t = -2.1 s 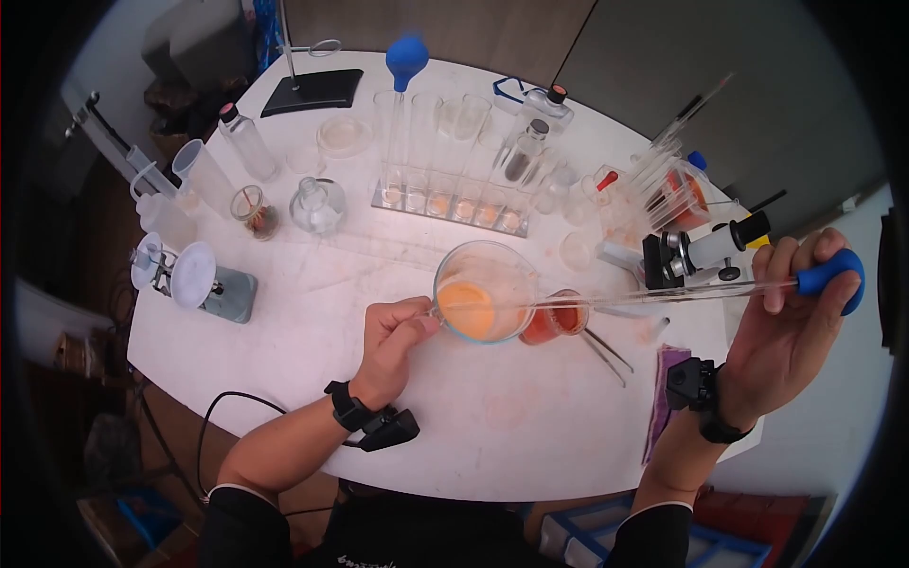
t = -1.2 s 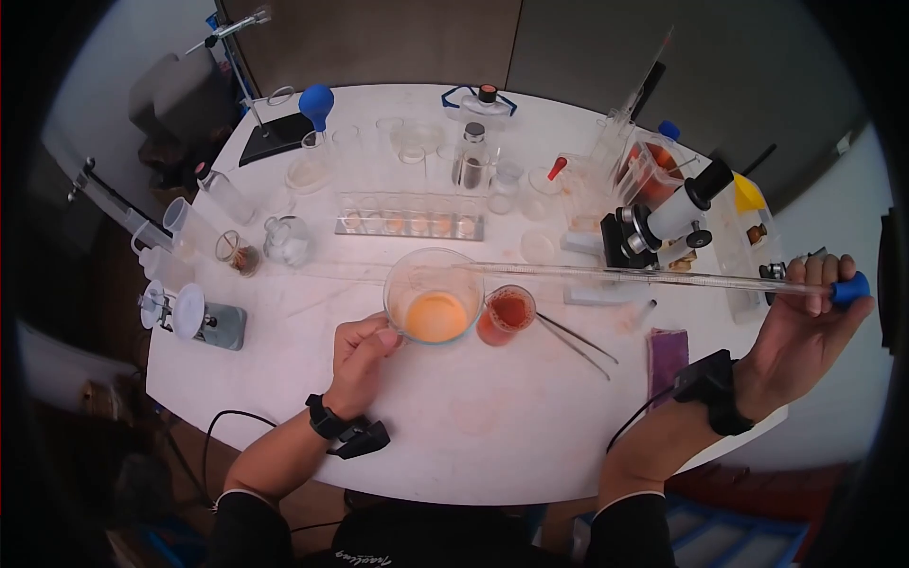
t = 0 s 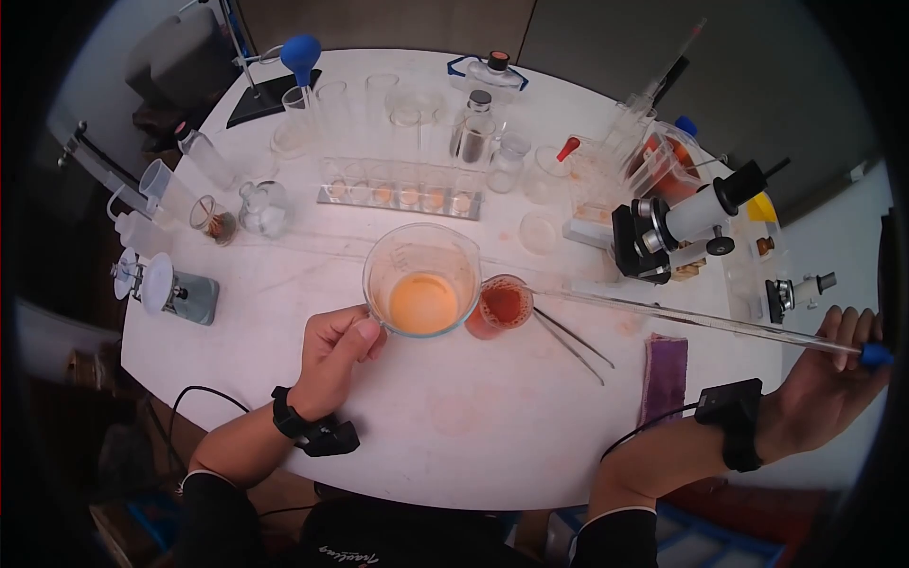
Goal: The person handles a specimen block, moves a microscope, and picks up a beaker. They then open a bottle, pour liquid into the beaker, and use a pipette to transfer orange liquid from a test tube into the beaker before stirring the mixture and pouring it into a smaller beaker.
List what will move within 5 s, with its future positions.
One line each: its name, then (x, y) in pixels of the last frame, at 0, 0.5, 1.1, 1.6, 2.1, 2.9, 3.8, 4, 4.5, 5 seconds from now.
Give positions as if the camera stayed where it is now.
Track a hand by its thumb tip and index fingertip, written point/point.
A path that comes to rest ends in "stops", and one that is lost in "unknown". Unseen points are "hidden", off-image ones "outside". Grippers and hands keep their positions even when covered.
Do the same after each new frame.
left hand: (370, 323)/(368, 356) (355, 306)/(350, 339) (353, 309)/(355, 338) (353, 308)/(349, 342) (354, 307)/(344, 342) unknown

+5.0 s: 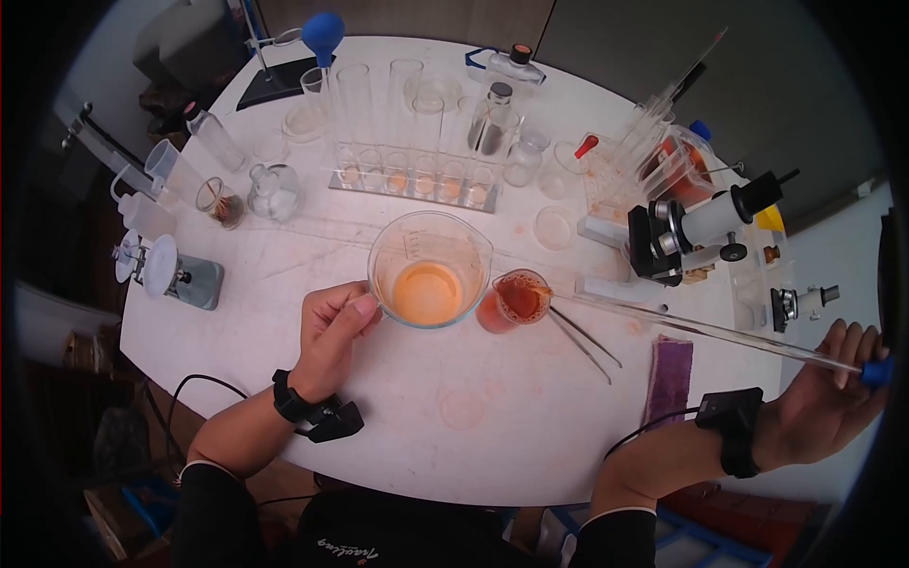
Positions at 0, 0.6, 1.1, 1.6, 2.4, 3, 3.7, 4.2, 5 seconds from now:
long glass pipette with blue bulb: (717, 331) (723, 321) (680, 307) (656, 313) (662, 320) (659, 318) (659, 317) (681, 317) (702, 331)

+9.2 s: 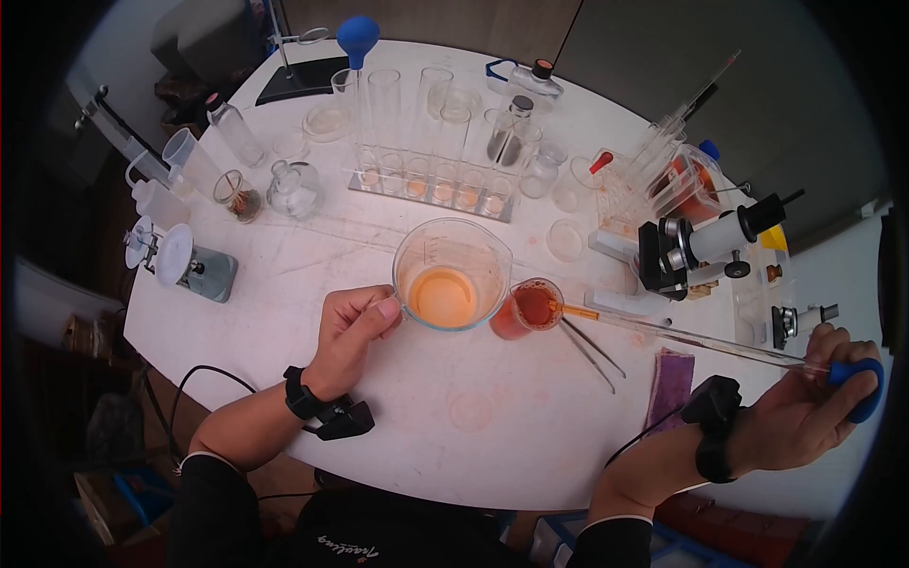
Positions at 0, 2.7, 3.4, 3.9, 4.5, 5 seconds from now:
right hand: (872, 377)/(839, 380) (850, 374)/(821, 336) (846, 378)/(820, 331) (849, 387)/(821, 316) (848, 386)/(822, 313) (835, 372)/(834, 282)

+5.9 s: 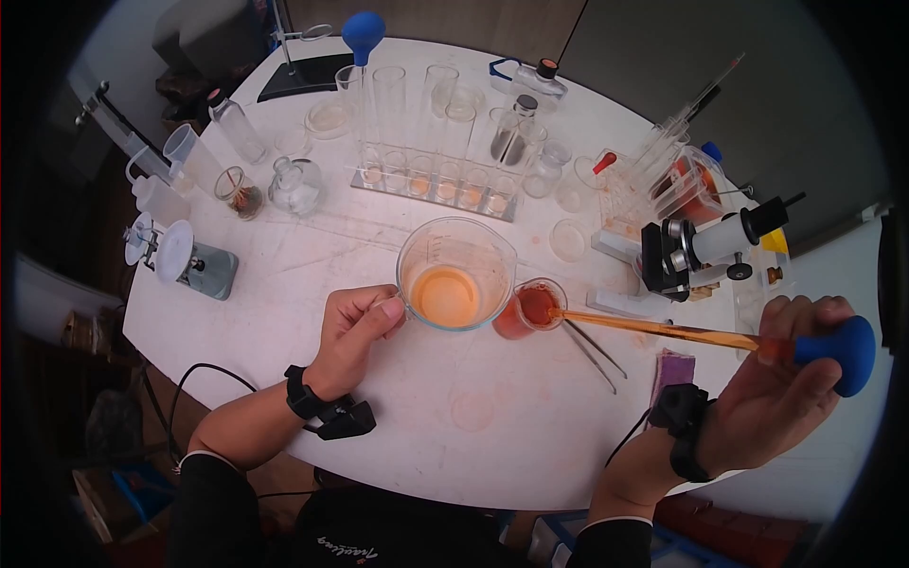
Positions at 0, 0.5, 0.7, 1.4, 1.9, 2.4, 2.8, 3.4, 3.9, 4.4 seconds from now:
long glass pipette with blue bulb: (710, 335) (714, 337) (717, 338) (726, 345) (726, 351) (730, 355) (729, 353) (732, 338) (704, 344) (695, 339)
right hand: (833, 380)/(819, 293) (840, 384)/(826, 301) (849, 385)/(832, 308) (860, 407)/(854, 349) unknown

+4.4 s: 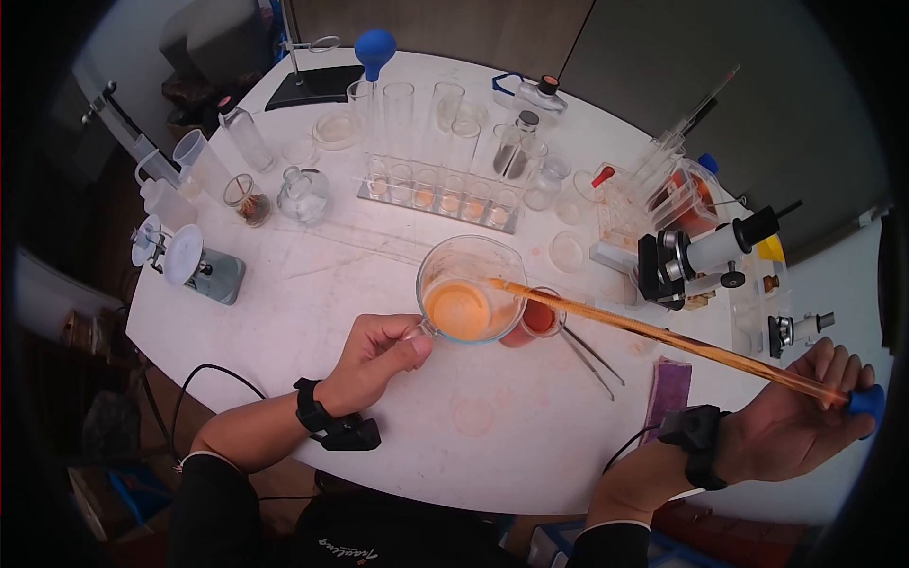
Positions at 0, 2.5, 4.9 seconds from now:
long glass pipette with blue bulb: (689, 344) (680, 365) (666, 385)

